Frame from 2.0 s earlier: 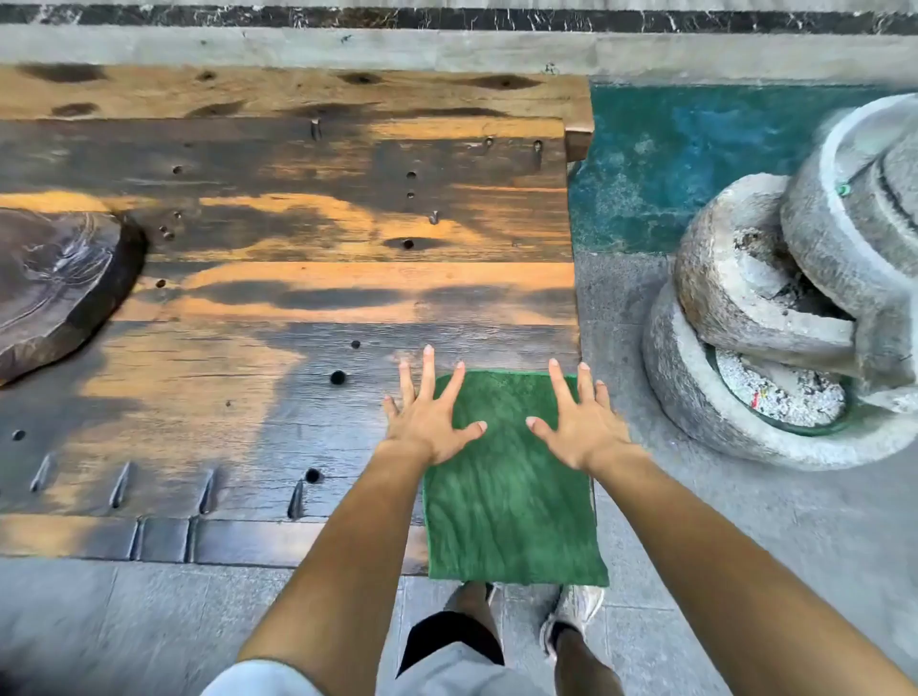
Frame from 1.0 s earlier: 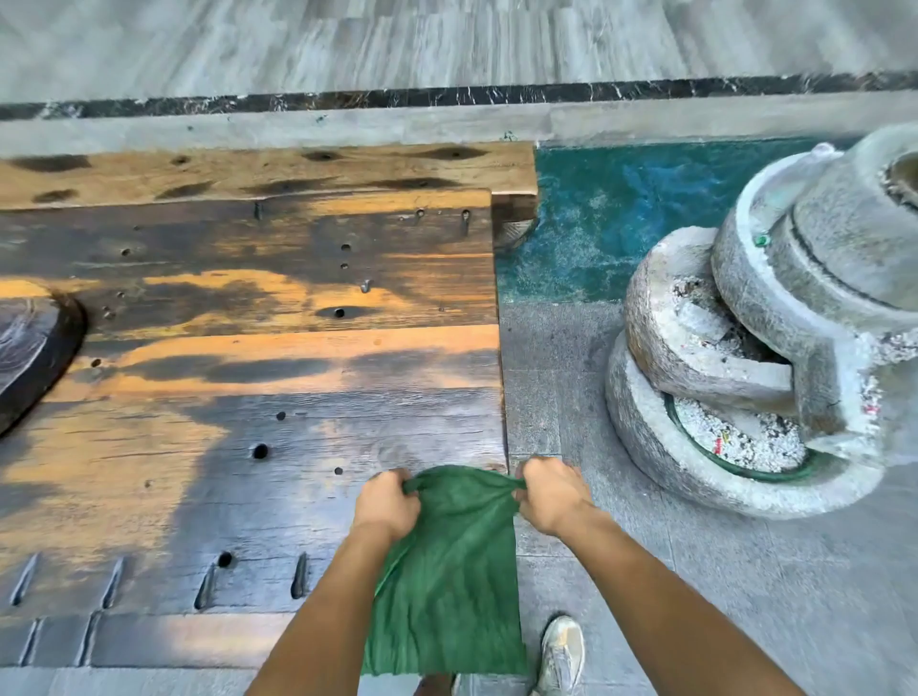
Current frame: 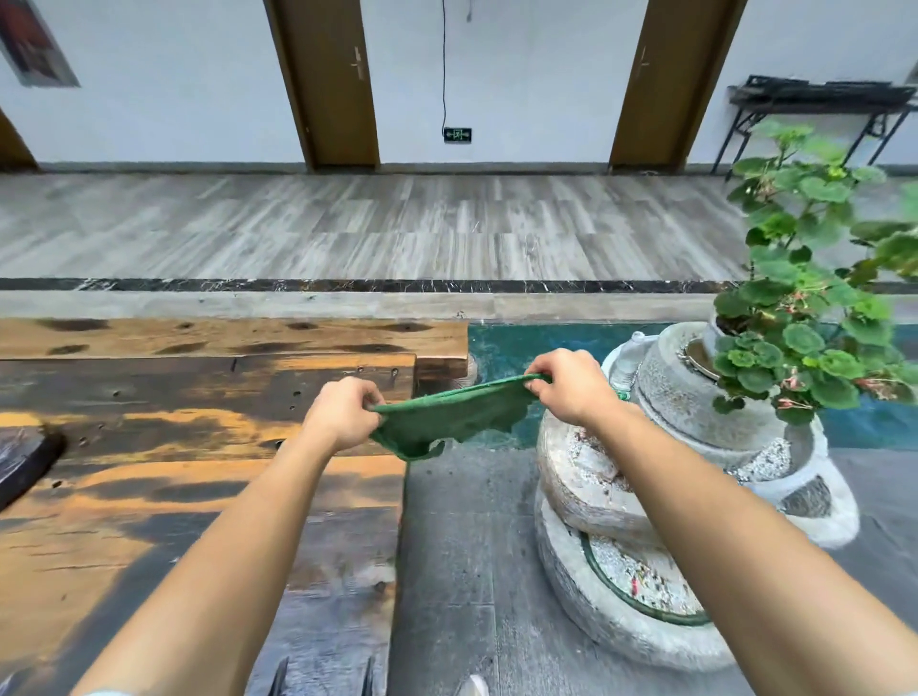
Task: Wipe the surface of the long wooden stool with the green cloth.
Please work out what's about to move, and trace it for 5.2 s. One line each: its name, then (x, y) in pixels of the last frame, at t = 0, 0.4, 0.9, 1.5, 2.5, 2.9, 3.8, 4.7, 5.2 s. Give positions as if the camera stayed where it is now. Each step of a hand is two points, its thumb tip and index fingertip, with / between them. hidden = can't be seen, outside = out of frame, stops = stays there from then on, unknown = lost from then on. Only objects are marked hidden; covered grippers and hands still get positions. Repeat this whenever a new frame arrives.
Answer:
green cloth: (453, 413) (470, 402) (466, 297) (471, 266) (445, 240) (441, 242) (446, 341) (438, 336) (438, 342)
left hand: (375, 420)/(381, 415) (399, 370)/(399, 352) (412, 314)/(408, 300) (416, 260)/(416, 249) (408, 242)/(410, 235) (404, 253)/(409, 249) (434, 348)/(434, 352) (423, 344)/(416, 351) (452, 342)/(438, 351)
right hand: (532, 380)/(525, 380) (531, 325)/(524, 321) (523, 277)/(517, 276) (511, 237)/(508, 235) (485, 225)/(479, 229) (476, 243)/(474, 245) (461, 349)/(462, 354) (414, 331)/(413, 332) (441, 329)/(430, 328)

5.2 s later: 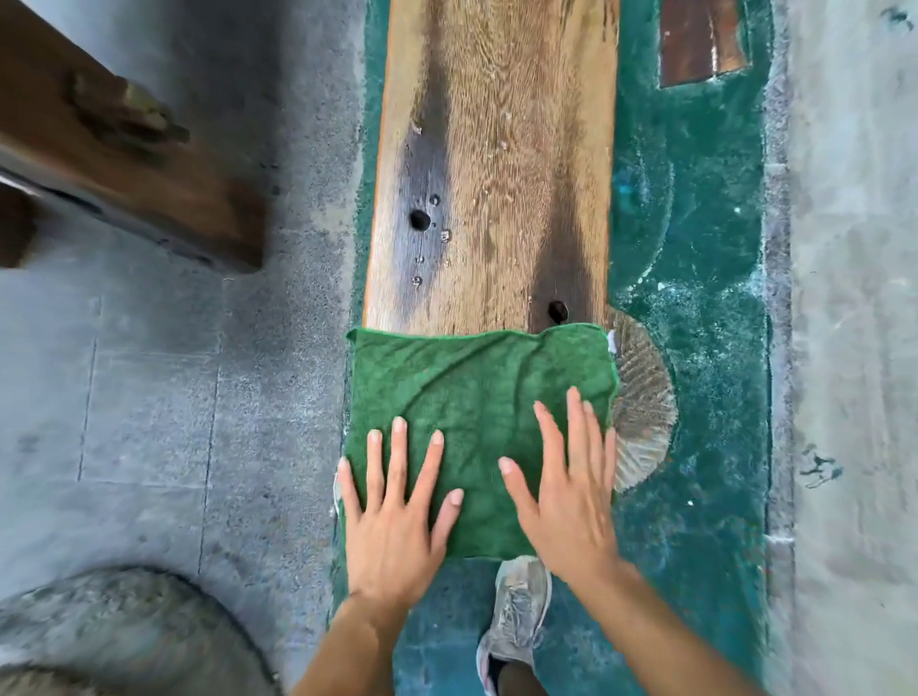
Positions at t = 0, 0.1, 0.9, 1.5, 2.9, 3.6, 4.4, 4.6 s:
green cloth: (482, 439) (478, 449) (474, 429) (455, 402) (448, 343) (452, 277) (458, 185) (460, 177)
left hand: (451, 495)/(429, 438) (454, 499)/(429, 443) (446, 463)/(424, 407) (433, 427)/(409, 379) (436, 344)/(418, 294) (442, 277)/(423, 230) (446, 182)/(424, 138) (448, 176)/(428, 128)
right hand: (511, 458)/(542, 410) (500, 502)/(533, 444) (485, 461)/(520, 405) (464, 416)/(513, 391) (461, 341)/(505, 292) (466, 283)/(507, 228) (470, 185)/(514, 135) (471, 174)/(515, 125)

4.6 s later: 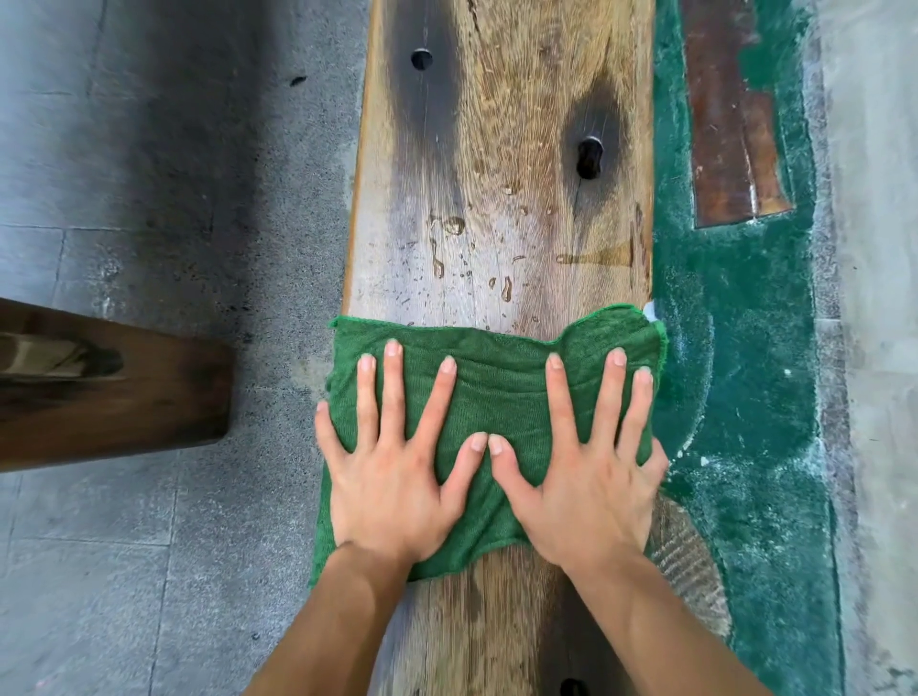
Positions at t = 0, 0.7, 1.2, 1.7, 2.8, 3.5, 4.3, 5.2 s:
green cloth: (489, 438) (499, 324) (500, 246) (502, 186) (505, 80) (516, 20) outside outside
left hand: (472, 436)/(442, 362) (480, 322)/(450, 252) (480, 244)/(451, 179) (483, 182)/(457, 119) (490, 78)/(464, 24) (494, 10)/outside outside outside
right hand: (505, 434)/(563, 359) (513, 322)/(571, 251) (513, 242)/(570, 176) (514, 180)/(574, 121) (520, 70)/(579, 15) (518, 12)/outside outside outside

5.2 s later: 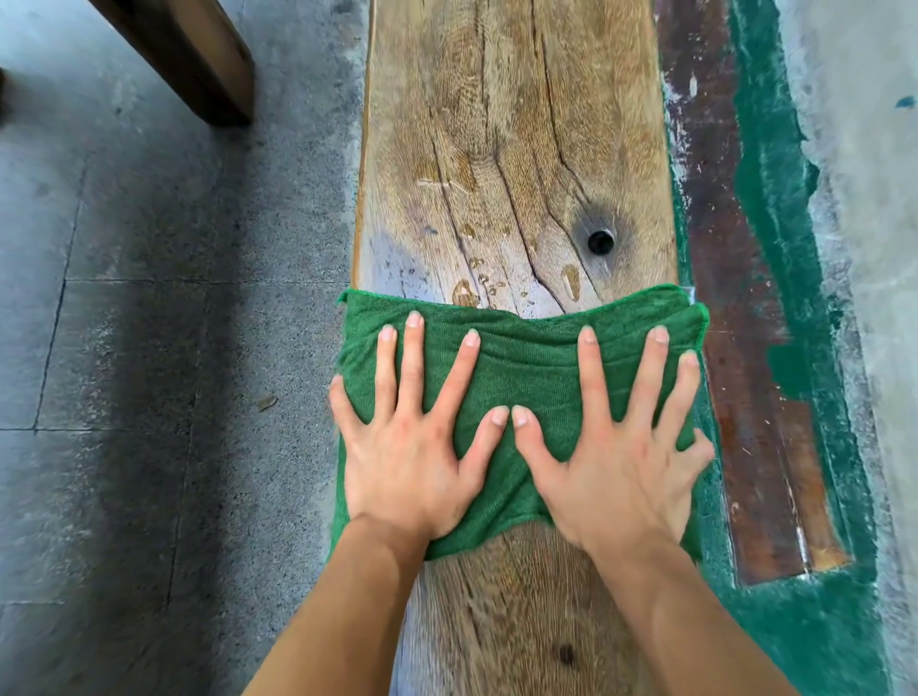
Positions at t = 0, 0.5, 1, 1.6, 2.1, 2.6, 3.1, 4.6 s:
green cloth: (518, 420) (518, 348) (517, 285) (513, 223) (520, 181) (516, 126) (516, 71) outside
left hand: (495, 409)/(465, 337) (494, 340)/(465, 272) (494, 270)/(466, 207) (493, 212)/(468, 152) (491, 165)/(463, 112) (494, 114)/(470, 62) (490, 63)/(466, 13) outside
right hand: (527, 410)/(594, 337) (528, 338)/(592, 268) (525, 271)/(588, 205) (524, 208)/(586, 149) (521, 165)/(578, 108) (523, 110)/(581, 61) (518, 57)/(576, 13) outside

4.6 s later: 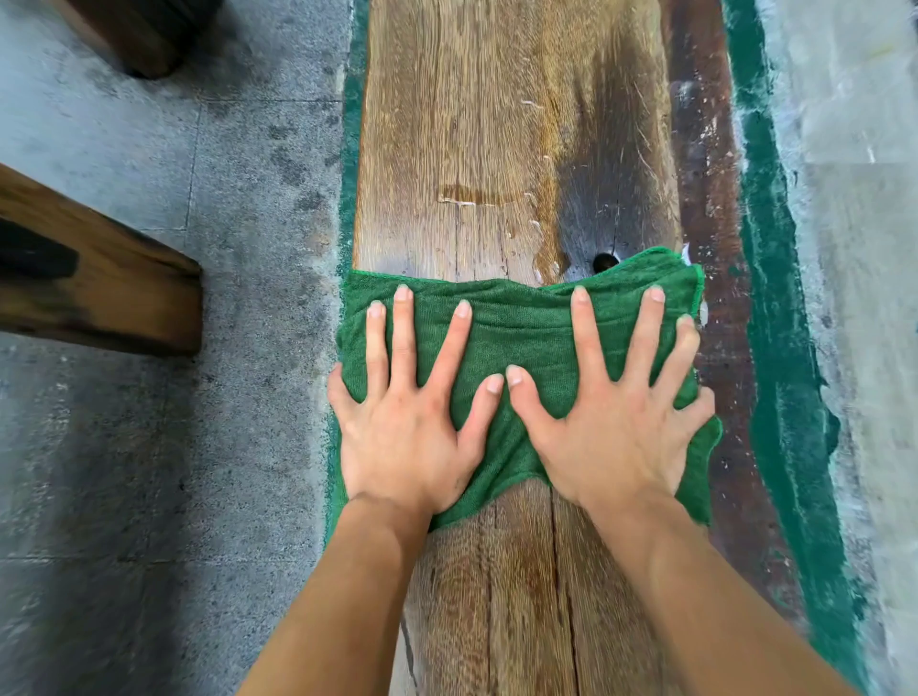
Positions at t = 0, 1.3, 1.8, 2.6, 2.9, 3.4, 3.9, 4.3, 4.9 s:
green cloth: (519, 387) (553, 345) (557, 330) (552, 185) (543, 175) (553, 149) (553, 96) (545, 54) (554, 2)
left hand: (488, 382)/(456, 310) (528, 329)/(491, 260) (536, 315)/(501, 249) (541, 162)/(508, 106) (533, 164)/(501, 109) (538, 138)/(508, 82) (540, 82)/(508, 37) (529, 42)/outside outside
right hand: (521, 369)/(585, 299) (560, 329)/(613, 263) (564, 320)/(618, 254) (568, 169)/(622, 112) (559, 163)/(612, 106) (567, 134)/(618, 84) (568, 86)/(617, 43) (554, 43)/(602, 3) outside

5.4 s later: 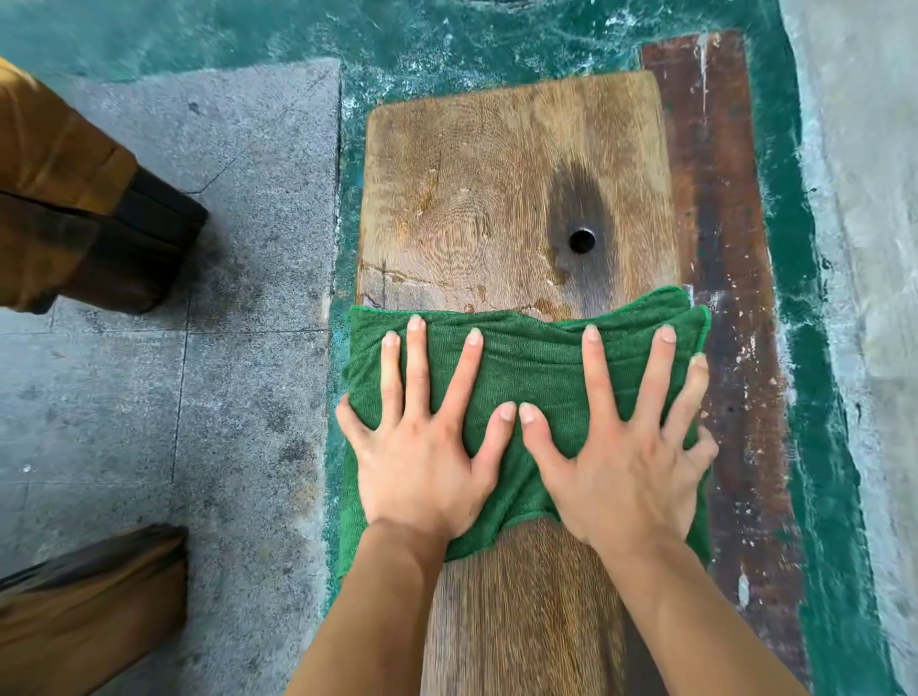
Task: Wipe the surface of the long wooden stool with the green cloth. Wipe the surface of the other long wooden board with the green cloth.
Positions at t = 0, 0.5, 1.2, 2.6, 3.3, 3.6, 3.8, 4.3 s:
green cloth: (525, 420) (518, 373) (516, 305) (507, 181) (495, 95) (448, 40) outside outside
left hand: (504, 407)/(470, 335) (496, 355)/(462, 289) (497, 292)/(460, 227) (482, 166)/(447, 113) (476, 42)/(435, 77) (389, 16)/(367, 9) outside outside
right hand: (533, 411)/(598, 336) (524, 366)/(584, 296) (522, 297)/(578, 230) (506, 167)/(556, 108) (503, 40)/(554, 46) (493, 2)/outside outside outside

